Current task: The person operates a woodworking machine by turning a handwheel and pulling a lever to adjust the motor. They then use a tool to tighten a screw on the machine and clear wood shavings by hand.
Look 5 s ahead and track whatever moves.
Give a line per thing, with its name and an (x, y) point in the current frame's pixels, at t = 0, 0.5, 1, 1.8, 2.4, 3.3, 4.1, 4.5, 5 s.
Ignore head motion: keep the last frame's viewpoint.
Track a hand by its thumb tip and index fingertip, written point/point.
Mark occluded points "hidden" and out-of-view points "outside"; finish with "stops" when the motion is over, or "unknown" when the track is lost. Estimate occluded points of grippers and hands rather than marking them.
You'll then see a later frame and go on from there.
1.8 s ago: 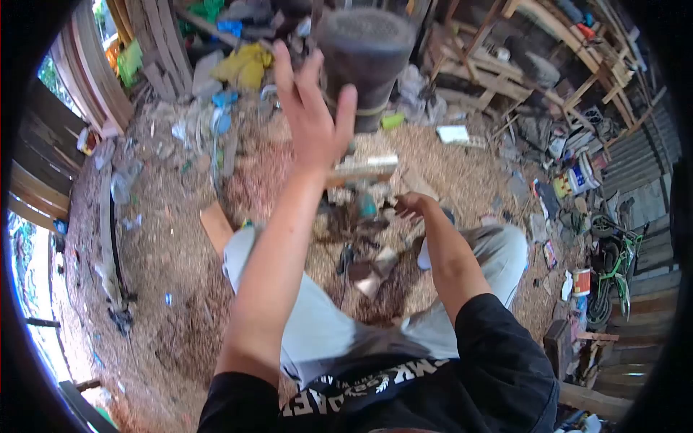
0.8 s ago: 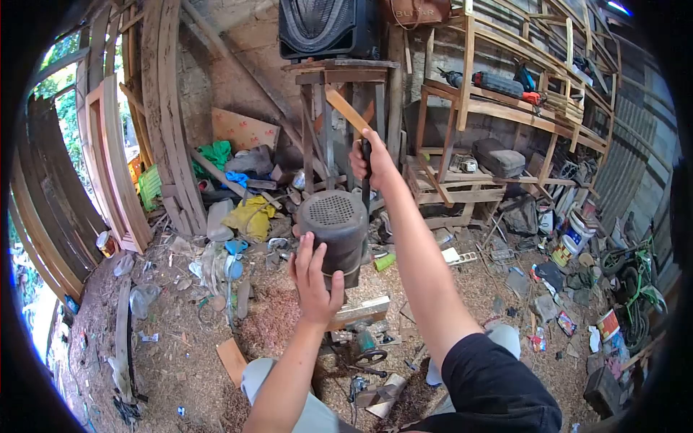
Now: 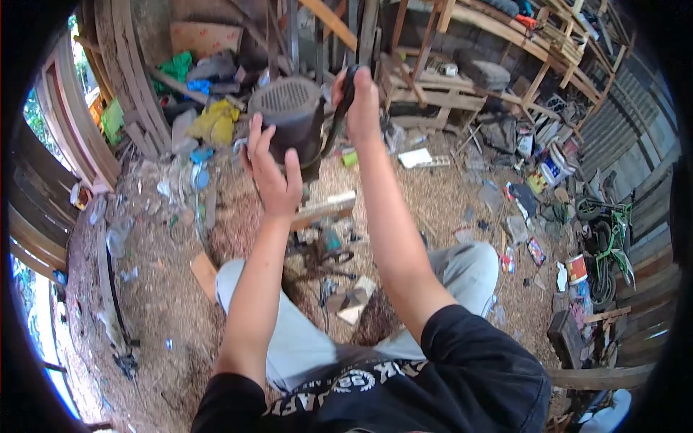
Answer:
green lever with black grip: (342, 106) (338, 111) (336, 83) (339, 102) (335, 96) (345, 101) (338, 98) (334, 94) (329, 89)
dark vented mortiser motor head: (289, 119) (285, 126) (286, 119) (291, 112) (294, 104) (293, 103) (293, 106) (290, 107) (289, 102)
left hand: (291, 150)/(273, 125) (283, 151)/(268, 129) (288, 148)/(270, 124) (295, 132)/(272, 107) (309, 127)/(274, 105) (315, 133)/(279, 110) (317, 135)/(280, 107) (315, 142)/(279, 108) (314, 131)/(274, 106)
right hand: (364, 68)/(337, 86) (351, 89)/(334, 87) (375, 80)/(356, 78) (329, 57)/(335, 78) (348, 73)/(345, 89) (355, 92)/(348, 109) (357, 95)/(348, 112) (365, 106)/(347, 111) (367, 100)/(345, 105)

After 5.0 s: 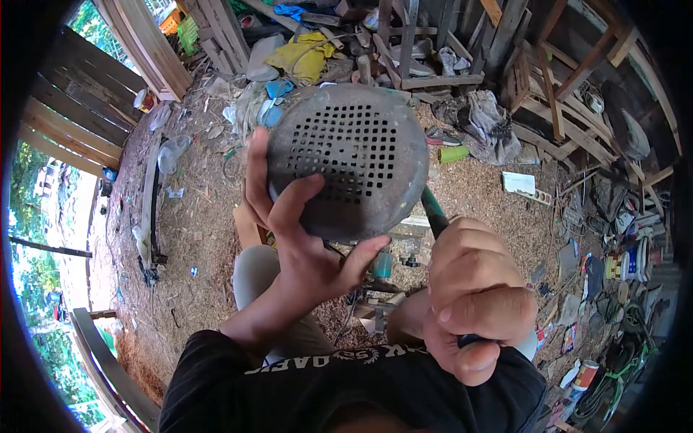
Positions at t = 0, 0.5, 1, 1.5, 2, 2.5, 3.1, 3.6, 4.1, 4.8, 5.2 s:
green lever with black grip: (440, 224) (419, 295) (441, 303) (416, 332) (414, 331) (435, 290) (399, 367) (423, 318) (406, 332) (421, 311) (428, 286)
dark vented mortiser motor head: (346, 162) (342, 183) (353, 198) (342, 210) (341, 210) (356, 189) (336, 216) (347, 191) (343, 196) (350, 197) (375, 196)
left hand: (383, 232)/(306, 173) (383, 249)/(312, 188) (386, 244)/(316, 186) (383, 252)/(315, 192) (379, 252)/(314, 200) (391, 238)/(349, 193) (376, 251)/(331, 213) (385, 240)/(327, 187) (381, 243)/(333, 194) (395, 236)/(321, 190) (392, 227)/(339, 196)
right hand: (483, 385)/(449, 307) (457, 387)/(436, 339) (457, 359)/(438, 332) (439, 399)/(425, 357) (441, 383)/(420, 359) (420, 401)/(412, 360) (429, 382)/(407, 375) (397, 400)/(410, 370) (407, 420)/(399, 382) (390, 394)/(417, 376) (387, 387)/(402, 372)

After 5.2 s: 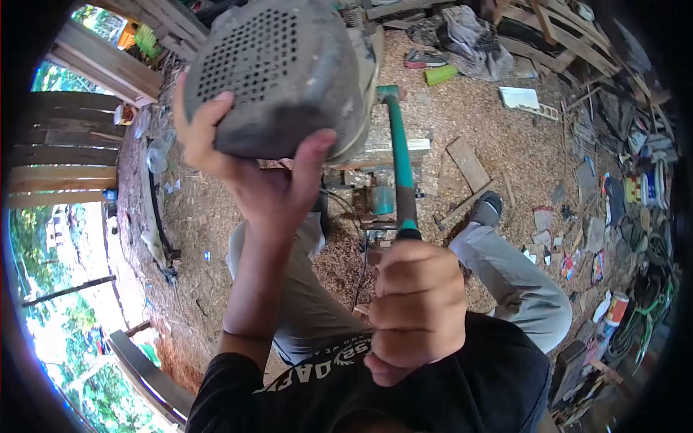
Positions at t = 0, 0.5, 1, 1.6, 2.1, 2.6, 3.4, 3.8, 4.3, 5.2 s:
green lever with black grip: (405, 200) outside (304, 303) (284, 257) (310, 271) (328, 281) (319, 328) (329, 259) (329, 181) outside
dark vented mortiser motor head: (279, 84) (244, 176) (163, 229) (178, 196) (205, 142) (194, 199) (202, 184) (204, 175) (192, 176) (183, 188)
left hand: (330, 127)/(216, 93) (305, 149)/(208, 110) (203, 206)/(160, 159) (225, 188)/(155, 118) (256, 175)/(196, 129) (253, 198)/(184, 146) (272, 169)/(163, 122) (276, 169)/(167, 119) (267, 166)/(156, 123) (226, 181)/(141, 122)
right hand: (360, 353)/(384, 328) (442, 401)/(382, 343) (364, 270)/(398, 227) (371, 235)/(390, 262) (390, 237)/(393, 241) (382, 277)/(388, 262) (507, 228)/(386, 200) (506, 91)/(392, 127) (503, 97)/(392, 57) (396, 49)/(384, 7)

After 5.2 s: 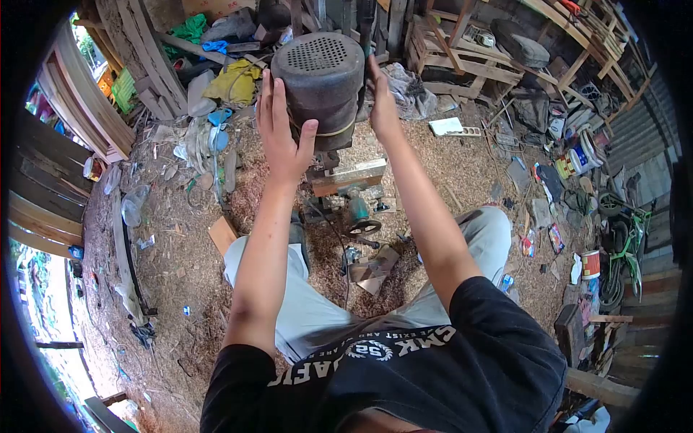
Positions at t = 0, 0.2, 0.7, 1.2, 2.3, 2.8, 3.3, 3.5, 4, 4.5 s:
left hand: (318, 116)/(279, 76) (317, 119)/(280, 79) (293, 113)/(270, 80) (285, 113)/(268, 86) (293, 109)/(275, 78) (286, 106)/(275, 79) (293, 105)/(273, 80) (296, 104)/(272, 80) (301, 106)/(273, 80) (305, 109)/(272, 80)
right hand: (380, 76)/(368, 62) (370, 95)/(363, 79) (391, 212)/(389, 212) (376, 244)/(378, 248) (367, 241)/(372, 235) (361, 240)/(369, 242) stops

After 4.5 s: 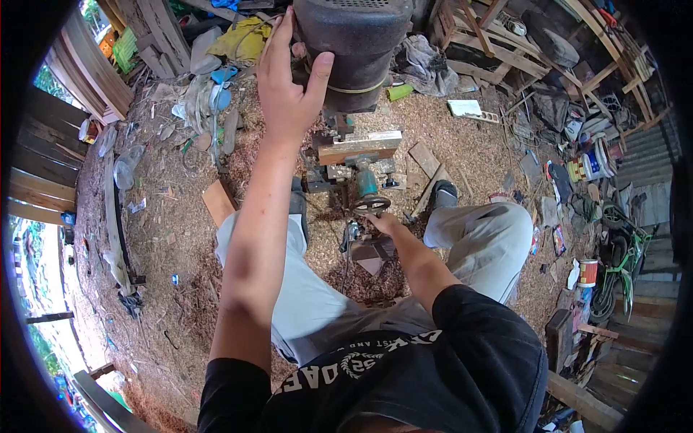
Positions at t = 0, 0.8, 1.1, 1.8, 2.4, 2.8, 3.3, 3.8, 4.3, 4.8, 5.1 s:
green lever with black grip: hidden outside outside outside (555, 57) (483, 55) (426, 111) (448, 115) (423, 127) (399, 165) (392, 172)
dark vented mortiser motor head: (353, 48) (353, 48) (353, 48) (360, 27) (358, 34) (356, 35) (350, 41) stops
left hand: (333, 53)/(293, 15) (380, 86)/(353, 24) (383, 79)/(357, 20) (382, 72)/(356, 25) (380, 60)/(353, 17) (387, 65)/(344, 11) (383, 63)/(343, 23) (345, 72)/(334, 30) (232, 98)/(236, 64) (184, 107)/(206, 82) (215, 70)/(224, 53)
right hand: (365, 214)/(374, 219) (421, 47)/(422, 62) outside outside (498, 36)/(456, 58) (498, 66)/(462, 76) (484, 163)/(452, 151) (474, 129)/(455, 153) (427, 135)/(421, 141) (401, 198)/(410, 193) (387, 203)/(392, 199)

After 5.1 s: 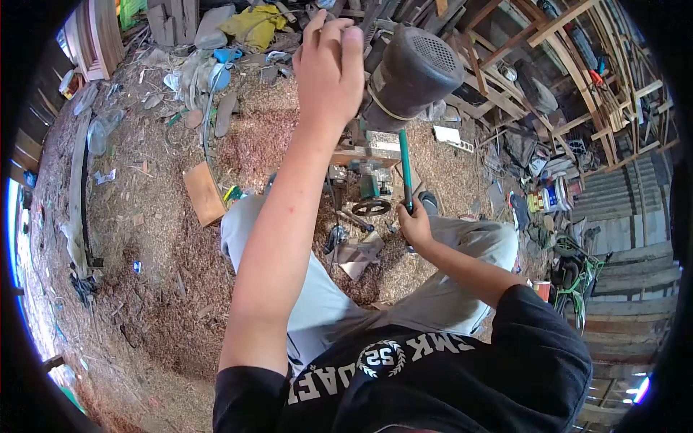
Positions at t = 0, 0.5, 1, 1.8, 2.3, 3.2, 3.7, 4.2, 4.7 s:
green lever with black grip: (407, 179) (479, 140) (477, 75) (477, 75) (477, 75) (477, 75) (477, 75) (477, 75) (481, 2)
dark metal crank handle: (356, 222) (356, 222) (356, 222) (356, 222) (353, 219) (358, 220) (361, 221) (378, 227) (378, 227)
left hand: (358, 35)/(352, 25) (379, 43)/(376, 38) (359, 46)/(358, 41) (437, 63)/(423, 23) (462, 82)/(462, 38) (439, 68)/(443, 31) (434, 65)/(434, 29) (440, 74)/(434, 28) (450, 75)/(445, 26)
right hand: (398, 206)/(400, 204) (511, 136)/(479, 132) (435, 117)/(447, 97) (414, 192)/(413, 190) (362, 226)/(368, 222) (362, 222)/(370, 224) (365, 229)/(374, 218) (440, 137)/(440, 140) outside

